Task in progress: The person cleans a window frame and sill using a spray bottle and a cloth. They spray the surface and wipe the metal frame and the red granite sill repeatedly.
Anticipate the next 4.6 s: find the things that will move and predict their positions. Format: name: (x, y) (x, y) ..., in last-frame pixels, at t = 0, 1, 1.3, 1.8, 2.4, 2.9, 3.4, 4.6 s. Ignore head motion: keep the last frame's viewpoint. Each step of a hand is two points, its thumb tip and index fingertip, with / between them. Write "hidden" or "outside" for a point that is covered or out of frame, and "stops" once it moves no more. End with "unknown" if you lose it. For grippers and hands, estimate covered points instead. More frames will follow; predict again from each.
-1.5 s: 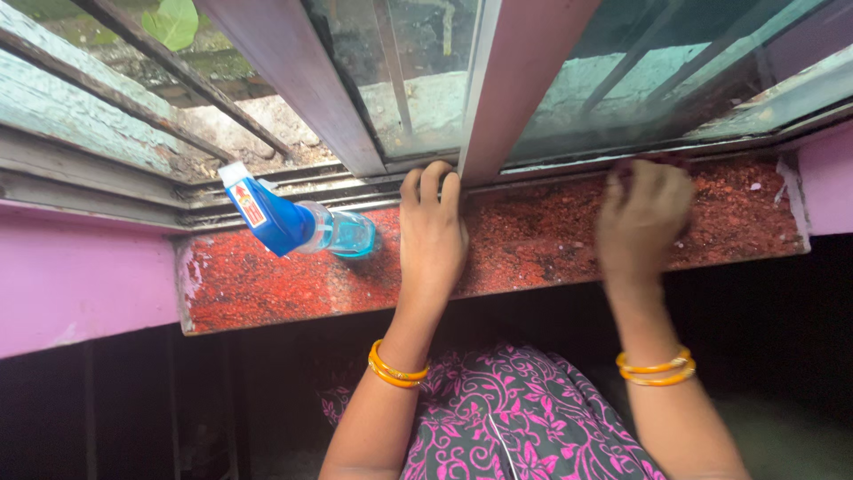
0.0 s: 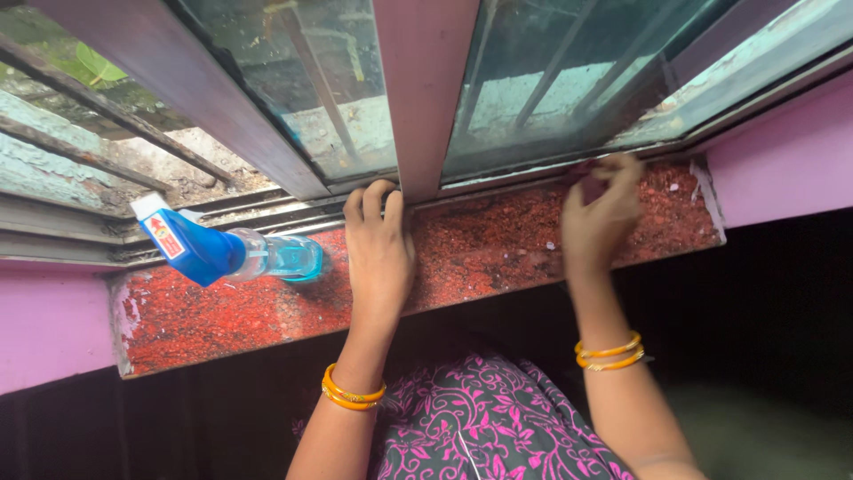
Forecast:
maroon cloth: (596, 181) (688, 170) (676, 160) (436, 224) (690, 182) (440, 289) (686, 162) (414, 237)
left hand: (398, 224)/(403, 192) (408, 216)/(401, 196) (405, 214)/(404, 194) (409, 221)/(406, 196) (408, 217)/(403, 196) (407, 226)/(406, 201) (415, 222)/(404, 194) (387, 254)/(375, 240)
right hand: (582, 181)/(607, 159) (682, 177)/(701, 155) (664, 164)/(694, 150) (437, 230)/(443, 208) (682, 202)/(689, 184) (446, 303)/(431, 291) (682, 178)/(697, 157) (420, 247)/(417, 228)

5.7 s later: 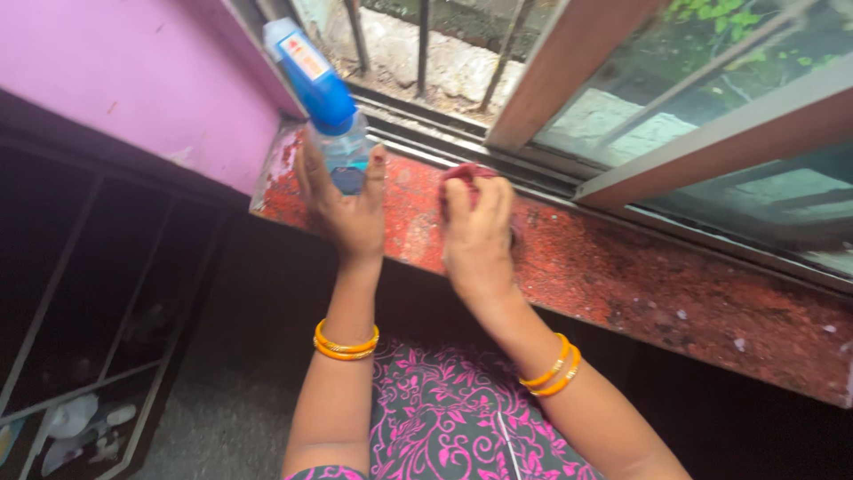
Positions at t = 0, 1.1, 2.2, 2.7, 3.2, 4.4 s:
maroon cloth: (468, 184) (613, 169) (608, 163) (570, 110) (582, 133) (542, 141)
left hand: (383, 150)/(310, 126) (551, 200)/(561, 154) (545, 183)/(543, 139) (514, 174)/(494, 113) (504, 173)/(475, 107) (506, 196)/(473, 107)
right hand: (449, 205)/(451, 181) (585, 199)/(586, 170) (567, 192)/(566, 168) (541, 124)/(532, 96) (514, 144)/(510, 125) (501, 175)/(489, 154)

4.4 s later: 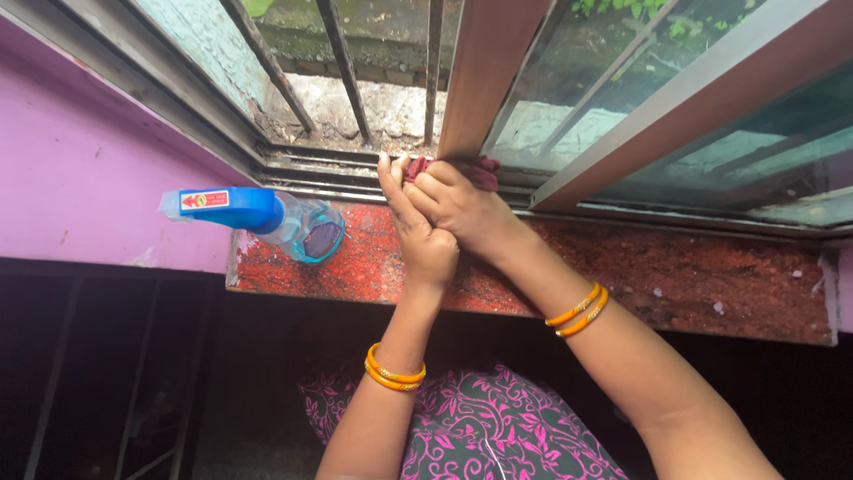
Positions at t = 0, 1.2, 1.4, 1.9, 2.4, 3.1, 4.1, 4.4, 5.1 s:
maroon cloth: (456, 171) (798, 236) (754, 227) (602, 214) (812, 227) (584, 202) (787, 227) (785, 224) (781, 233)
left hand: (437, 227)/(382, 156) (467, 197)/(406, 150) (502, 209)/(469, 155) (539, 211)/(531, 157) (540, 210)/(530, 155) (532, 216)/(525, 157) (537, 211)/(536, 155) (538, 210)/(533, 158) (556, 198)/(561, 166)
right hand: (427, 210)/(410, 194) (790, 244)/(820, 223) (736, 218)/(781, 210) (599, 236)/(598, 203) (806, 245)/(828, 213) (557, 216)/(568, 195) (785, 244)/(816, 230) (785, 240)/(810, 224) (775, 242)/(808, 232)

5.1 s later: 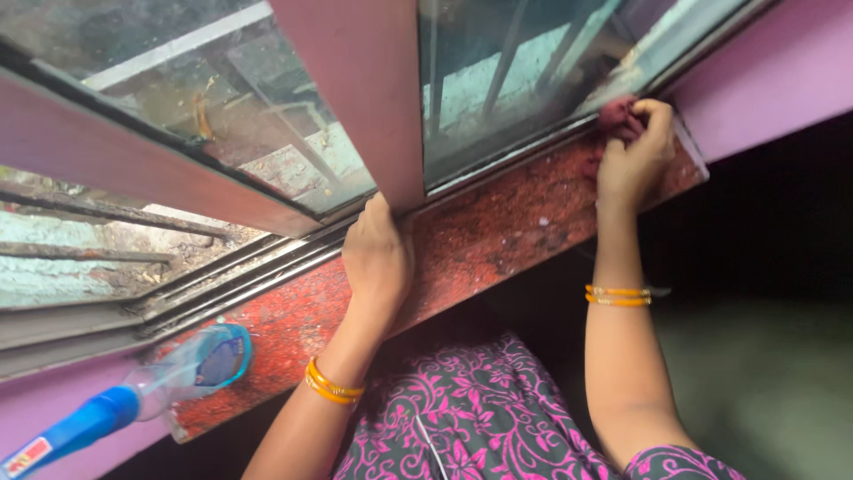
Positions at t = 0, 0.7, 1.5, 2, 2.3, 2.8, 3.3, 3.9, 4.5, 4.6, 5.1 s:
maroon cloth: (620, 121) (476, 194) (582, 150) (633, 130) (621, 133) (451, 201) (543, 154) (629, 116) (456, 191) (467, 180) (642, 104)
left hand: (409, 214)/(391, 188) (415, 198)/(414, 189) (426, 195)/(419, 192) (438, 188)/(425, 181) (432, 191)/(415, 189) (419, 195)/(412, 191) (418, 190)/(413, 190) (422, 186)/(412, 189) (418, 192)/(409, 187) (413, 188)/(410, 187) (411, 190)/(413, 187)
right hand: (621, 130)/(637, 109) (482, 203)/(481, 191) unknown

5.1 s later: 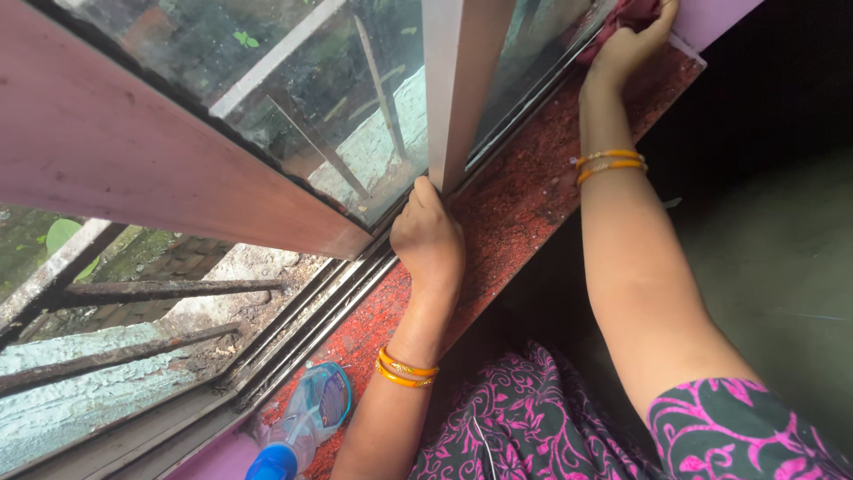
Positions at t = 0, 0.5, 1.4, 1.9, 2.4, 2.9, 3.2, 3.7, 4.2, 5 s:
maroon cloth: (624, 19) (503, 151) (563, 86) (517, 138) (469, 193) (627, 23) (629, 19) (514, 148) (529, 126) (597, 52)
right hand: (624, 23)/outside (516, 167)/(512, 149) (572, 98)/(598, 53) unknown

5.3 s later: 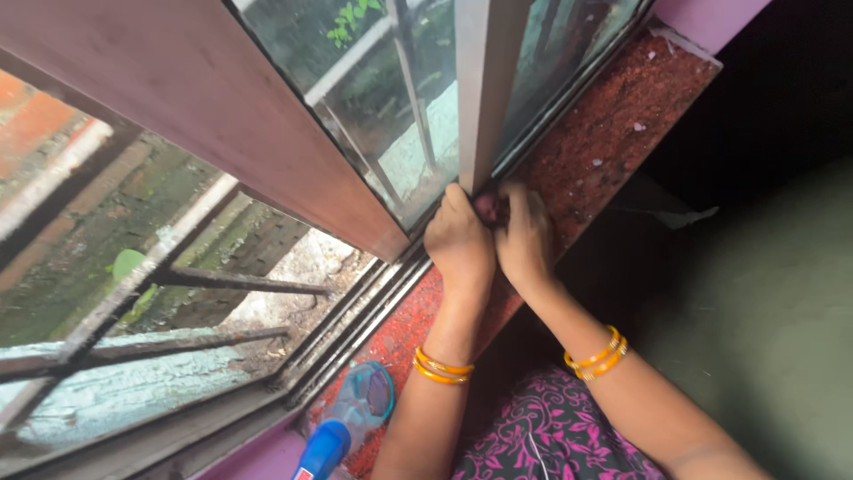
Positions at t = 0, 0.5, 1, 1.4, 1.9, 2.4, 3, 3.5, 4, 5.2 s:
maroon cloth: (489, 208) (635, 48) (569, 114) (510, 174) (648, 25) (548, 128) (644, 22) (623, 54) (520, 158) (560, 127)
right hand: (506, 216)/(506, 186) (641, 59)/(656, 37) (579, 137)/(580, 105) (509, 184)/(519, 157) (635, 44)/(657, 10) (534, 140)/(551, 116) (634, 35)/(662, 9) (609, 68)/(648, 33) (526, 177)/(527, 152) (557, 141)/(564, 128)

